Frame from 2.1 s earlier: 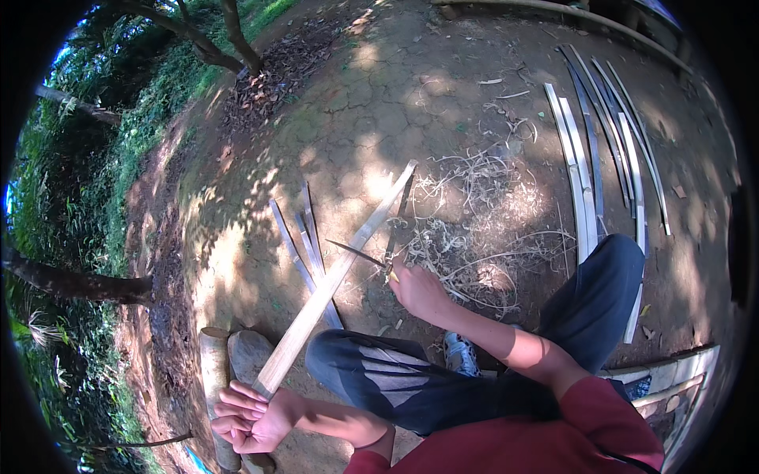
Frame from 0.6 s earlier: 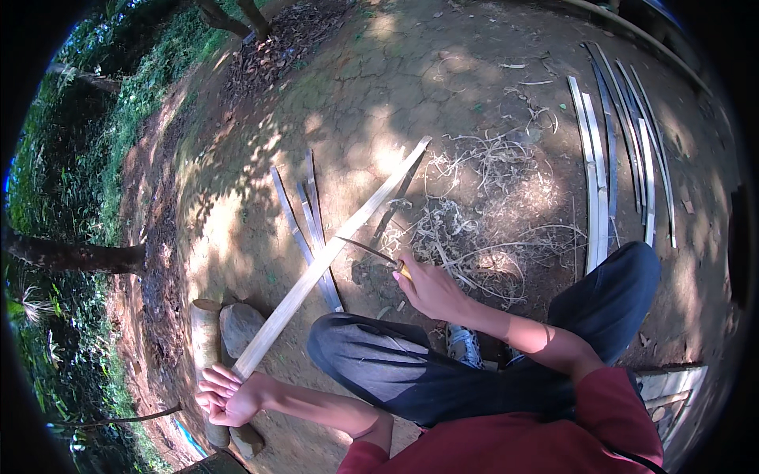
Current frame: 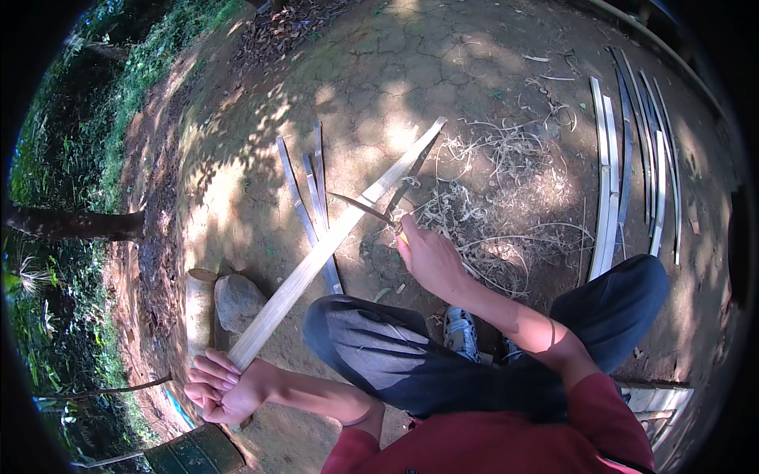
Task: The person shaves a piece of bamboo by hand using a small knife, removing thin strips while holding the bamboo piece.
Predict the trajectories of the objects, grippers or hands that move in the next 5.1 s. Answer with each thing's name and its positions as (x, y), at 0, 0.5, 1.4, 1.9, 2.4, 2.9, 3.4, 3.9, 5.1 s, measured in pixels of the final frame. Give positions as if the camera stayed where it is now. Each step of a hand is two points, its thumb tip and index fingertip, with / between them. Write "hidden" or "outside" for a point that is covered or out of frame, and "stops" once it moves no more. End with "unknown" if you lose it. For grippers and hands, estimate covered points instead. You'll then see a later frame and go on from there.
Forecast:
long pale bamboo strip: (326, 246) (340, 253) (343, 250) (342, 236) (346, 232) (344, 236) (345, 234) (340, 238) (328, 224)
small knife with yellow handle: (377, 214) (382, 210) (405, 199) (473, 209) (402, 213) (427, 168) (429, 163) (458, 171) (408, 194)
left hand: (198, 397)/(214, 397) (218, 421)/(234, 418) (225, 425)/(241, 422) (205, 400)/(223, 400) (205, 399)/(221, 395) (206, 404)/(223, 399) (208, 402)/(225, 398) (209, 400)/(224, 396) (115, 423)/(131, 420)
right hand: (402, 242)/(409, 229) (408, 229)/(416, 217) (421, 226)/(429, 215) (475, 216)/(482, 215) (416, 232)/(423, 219) (406, 191)/(411, 181) (410, 174)/(412, 185) (432, 189)/(436, 199) (423, 223)/(431, 213)

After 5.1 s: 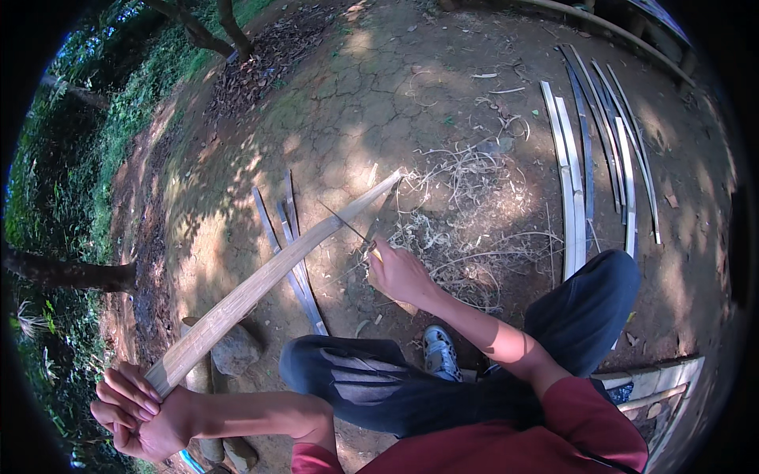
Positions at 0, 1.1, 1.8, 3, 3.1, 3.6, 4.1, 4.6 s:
long pale bamboo strip: (273, 271) (291, 276) (308, 289) (319, 286) (317, 289) stops
small knife with yellow handle: (358, 233) (402, 264) (431, 254) (433, 266) (425, 268) (411, 267) (427, 268) (417, 266)
left hand: (119, 426)/(132, 426) (236, 297)/(236, 259) (240, 280)/(259, 301) (253, 287)/(274, 308) (250, 292)/(271, 312) (244, 288)/(267, 306) (249, 289)/(273, 308) unknown
right hand: (374, 258)/(382, 247) (373, 255)/(370, 268) (434, 263)/(440, 259) (439, 279)/(443, 275) (435, 282)/(438, 276) (419, 284)/(424, 278) (437, 283)/(439, 275) (426, 286)/(430, 279)

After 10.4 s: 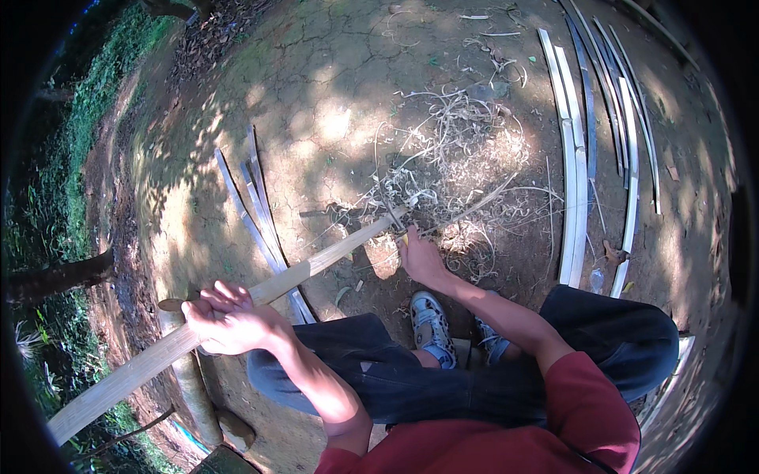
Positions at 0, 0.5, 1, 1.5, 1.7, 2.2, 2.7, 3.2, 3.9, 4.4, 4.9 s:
long pale bamboo strip: (261, 294) (264, 289) (278, 285) (288, 283) (288, 279) (276, 287) (288, 286) (280, 287) (273, 286) stops
small knife with yellow handle: (397, 222) (410, 221) (399, 219) (394, 223) (401, 217) (395, 224) (401, 215) (401, 212) (407, 200) (402, 220) (388, 221)
left hand: (183, 308)/(212, 311) (182, 298)/(214, 310) (206, 308)/(232, 321) (210, 307)/(237, 320) (210, 299)/(237, 316) (199, 302)/(229, 317) (209, 304)/(238, 321) (201, 302)/(232, 318) (191, 299)/(222, 311) stops
right hand: (406, 245)/(414, 236) (420, 238)/(425, 231) (409, 235)/(416, 232) (404, 238)/(412, 235) (410, 232)/(416, 229) (409, 238)/(414, 234) (413, 232)/(416, 226) (414, 231)/(415, 224) (409, 223)/(413, 216) (414, 242)/(419, 234) (411, 241)/(417, 234)

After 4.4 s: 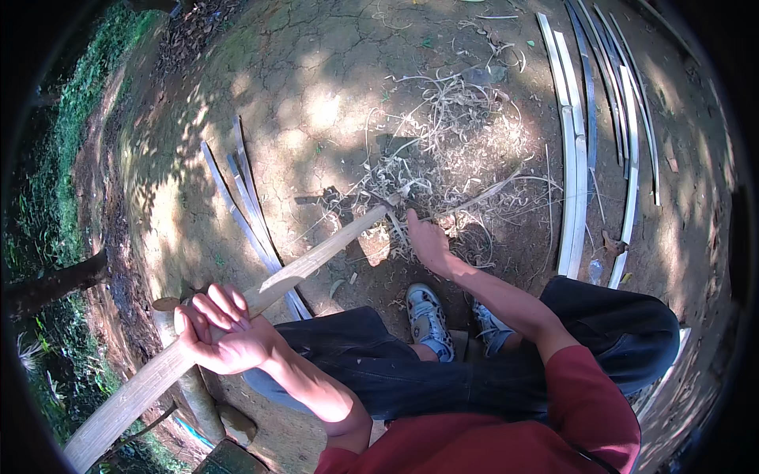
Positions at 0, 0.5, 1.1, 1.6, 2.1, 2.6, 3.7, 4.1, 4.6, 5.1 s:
long pale bamboo strip: (259, 299) (262, 296) (263, 302) (258, 303) (249, 306) (240, 309) (262, 306) (246, 336) (269, 308) (275, 307)
small knife with yellow handle: (396, 211) (381, 213) (398, 214) (391, 216) (351, 220) (310, 267) (326, 270) (337, 271) (333, 276) (349, 254)
left hand: (175, 323)/(209, 331) (178, 322)/(214, 332) (181, 324)/(215, 331) (181, 323)/(213, 332) (178, 321)/(210, 331) (177, 320)/(212, 326) (187, 328)/(222, 334) (166, 382)/(202, 386) (190, 339)/(228, 348) (202, 336)/(239, 341)
right hand: (408, 233)/(414, 225) (405, 233)/(411, 225) (409, 230)/(416, 222) (401, 235)/(408, 226) (367, 247)/(375, 235) (343, 303)/(349, 281) (361, 305)/(368, 288) (364, 309)/(371, 289) (366, 313)/(374, 293) (375, 291)/(384, 276)

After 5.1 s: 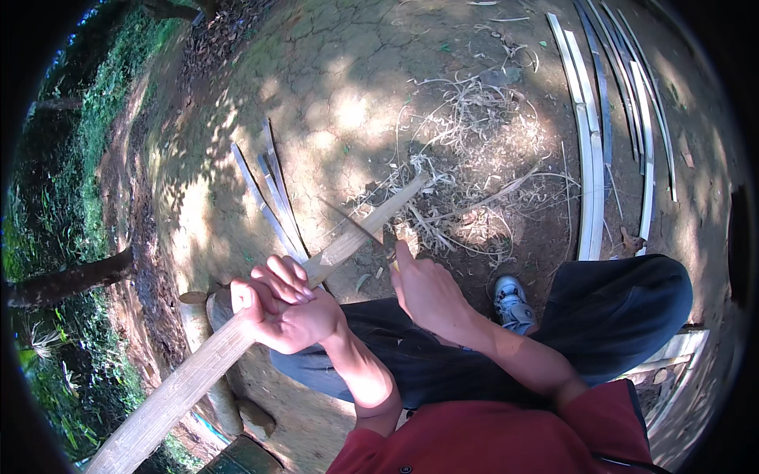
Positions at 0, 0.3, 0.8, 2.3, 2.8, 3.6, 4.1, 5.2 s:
long pale bamboo strip: (306, 276) (310, 279) (322, 278) (308, 276) (313, 271) (316, 271) (316, 277) (318, 267)
small knife with yellow handle: (375, 239) (379, 234) (412, 213) (384, 232) (393, 217) (388, 221) (383, 222) (422, 196)
left hand: (236, 299)/(269, 308) (243, 301)/(275, 310) (256, 303)/(285, 310) (246, 297)/(269, 304) (249, 294)/(274, 302) (259, 290)/(280, 300) (256, 296)/(277, 305) (260, 290)/(279, 299)
right hand: (398, 274)/(407, 261) (405, 264)/(415, 251) (419, 246)/(427, 236) (405, 260)/(408, 246) (415, 243)/(421, 234) (406, 253)/(413, 240) (406, 248)/(412, 232) (428, 219)/(434, 211)

